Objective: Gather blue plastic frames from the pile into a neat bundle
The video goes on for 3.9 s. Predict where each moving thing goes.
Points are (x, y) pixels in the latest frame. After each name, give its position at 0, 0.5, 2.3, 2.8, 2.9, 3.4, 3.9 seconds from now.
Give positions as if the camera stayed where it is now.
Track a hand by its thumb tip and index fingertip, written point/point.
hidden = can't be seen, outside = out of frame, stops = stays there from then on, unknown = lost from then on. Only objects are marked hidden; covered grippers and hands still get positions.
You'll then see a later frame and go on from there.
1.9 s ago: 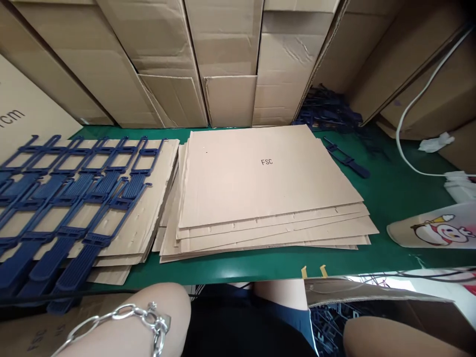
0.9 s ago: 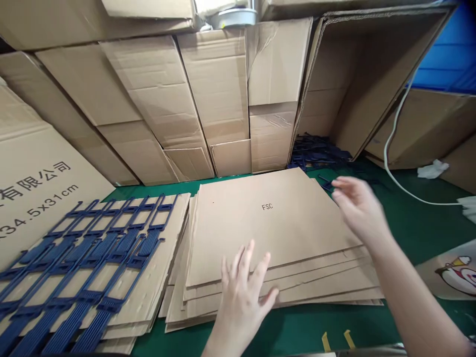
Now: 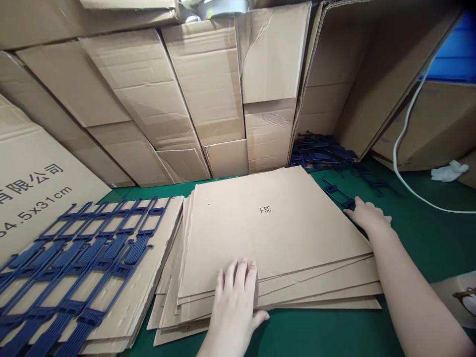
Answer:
bundle of blue plastic frames: (344, 200) (280, 198) (231, 213) (231, 213) (230, 215) (223, 228) (211, 230)
blue plastic frame: hidden hidden hidden (320, 158) (331, 157) (324, 173) (237, 267)
left hand: (260, 310)/(254, 264) (273, 227)/(266, 212) (241, 222)/(246, 220) (244, 223)/(248, 221) (244, 223)/(248, 221) (231, 216)/(247, 216) (233, 218)/(241, 216)
right hand: (345, 207)/(356, 199) (297, 221)/(297, 192) unknown

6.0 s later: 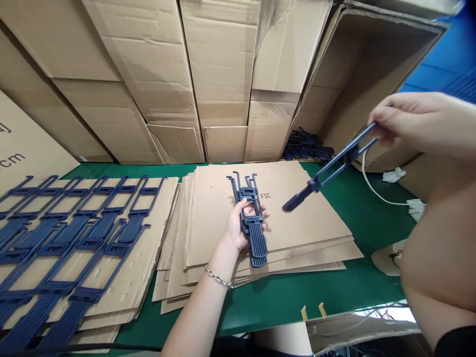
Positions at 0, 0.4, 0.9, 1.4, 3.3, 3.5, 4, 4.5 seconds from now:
bundle of blue plastic frames: (251, 220) (253, 228) (243, 218) (239, 213) (241, 216) (242, 217) (239, 213) (238, 211)
tangled blue plastic frames: hidden hidden hidden (307, 144) (303, 155) (281, 161) (273, 159) (279, 181)
left hand: (247, 199)/(260, 202) (249, 201)/(264, 205) (240, 204)/(246, 203) (237, 204)/(242, 205) (234, 200)/(244, 201) (235, 200)/(244, 201) (229, 198)/(238, 200) (230, 198)/(237, 199)

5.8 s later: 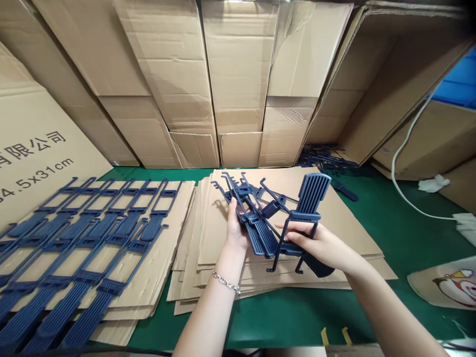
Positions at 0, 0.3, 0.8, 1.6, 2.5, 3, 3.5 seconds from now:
bundle of blue plastic frames: (251, 218) (254, 218) (258, 220) (257, 217) (262, 219) (262, 219) (252, 220)
tangled blue plastic frames: (301, 223) (290, 217) (294, 216) (268, 201) hidden hidden hidden
left hand: (235, 197)/(253, 201) (247, 200)/(260, 204) (253, 201)/(265, 206) (254, 206)/(262, 204) (250, 201)/(260, 199) (254, 201)/(254, 197) (240, 203)/(246, 203)
right hand: (288, 233)/(279, 238) (280, 223)/(270, 221) (292, 226)/(274, 214) (265, 208)/(253, 198) (259, 209)/(256, 204) (251, 209)/(249, 192) (265, 190)/(271, 180)

